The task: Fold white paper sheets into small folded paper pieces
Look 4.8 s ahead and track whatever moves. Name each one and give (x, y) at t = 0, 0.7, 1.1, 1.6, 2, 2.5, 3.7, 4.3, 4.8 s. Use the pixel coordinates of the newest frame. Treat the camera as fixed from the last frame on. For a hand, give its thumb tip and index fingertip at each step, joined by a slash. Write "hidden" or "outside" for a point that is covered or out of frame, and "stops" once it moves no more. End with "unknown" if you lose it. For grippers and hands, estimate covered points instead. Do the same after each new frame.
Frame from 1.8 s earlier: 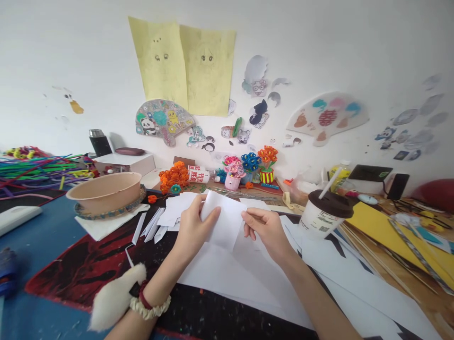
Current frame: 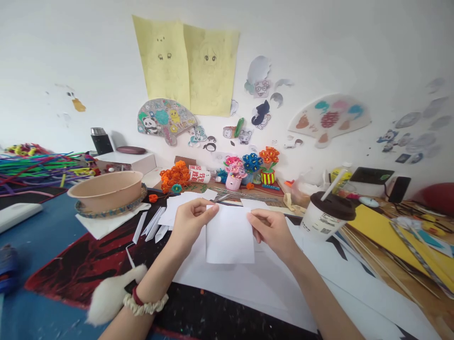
folded white paper sheet: (230, 234) (234, 234) (233, 234) (235, 227) (239, 219) (239, 217) (235, 206) stops
left hand: (220, 207)/(215, 209) (223, 210)/(209, 225) (217, 205)/(203, 223) (230, 220)/(223, 228) (226, 215)/(214, 230) (225, 217)/(214, 228) (224, 212)/(223, 222) (225, 215)/(221, 224) (226, 216)/(223, 223)
right hand: (247, 215)/(255, 232) (251, 216)/(260, 234) (251, 215)/(260, 233) (254, 213)/(264, 231) (261, 207)/(265, 224) (260, 206)/(262, 221) (249, 220)/(255, 237) stops

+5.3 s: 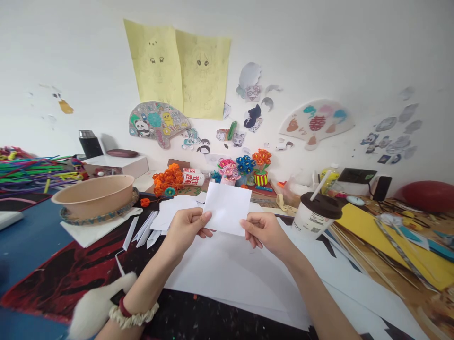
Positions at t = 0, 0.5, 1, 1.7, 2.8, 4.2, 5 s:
folded white paper sheet: (226, 209) (226, 210) (228, 219) (228, 222) (224, 233) (222, 254) (224, 245)
right hand: (240, 221)/(248, 238) (239, 223)/(247, 240) (239, 223)/(247, 237) (242, 221)/(254, 237) (238, 229)/(250, 244) (243, 257)/(241, 264) (299, 219)/(330, 215)

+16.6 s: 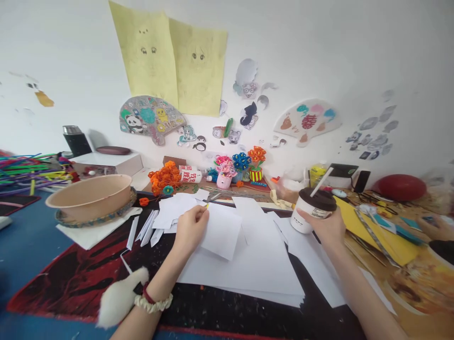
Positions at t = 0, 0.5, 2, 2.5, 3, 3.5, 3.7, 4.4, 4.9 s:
folded white paper sheet: (222, 233) (222, 235) (234, 260) (247, 249) (245, 232) (237, 260) (234, 260) (225, 223) (227, 222)
left hand: (207, 213)/(210, 218) (208, 215)/(211, 220) (227, 229)/(229, 234) (222, 234)/(225, 239) (220, 217)/(220, 222) (227, 225)/(225, 236) (226, 225)/(224, 235) (202, 204)/(199, 216) (218, 220)/(221, 201)

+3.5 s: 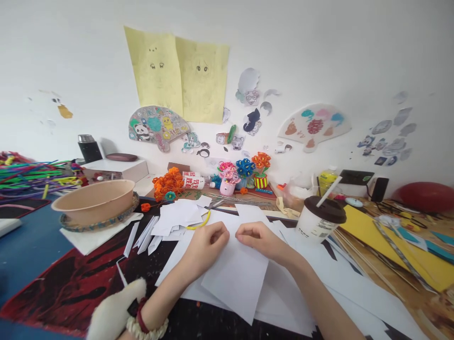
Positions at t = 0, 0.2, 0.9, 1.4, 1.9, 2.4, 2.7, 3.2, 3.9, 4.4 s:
folded white paper sheet: (238, 274) (234, 273) (225, 231) (228, 230) (238, 231) (244, 240) (240, 244) (235, 250) (244, 251) (242, 244)
left hand: (227, 233)/(225, 245) (226, 234)/(224, 245) (201, 210)/(198, 222) (218, 227)/(222, 207) (235, 252)/(243, 222) (222, 232)/(230, 215) (205, 217)/(210, 207) (207, 222)/(215, 209) (224, 238)/(240, 236) (229, 234)/(234, 219)
right hand: (239, 239)/(240, 246) (243, 244)/(247, 251) (259, 220)/(258, 228) (240, 225)/(253, 239) (242, 220)/(253, 235) (251, 221)/(252, 235) (250, 231)/(259, 244) (242, 249)/(228, 235) (242, 226)/(237, 230) (244, 224)/(234, 220)

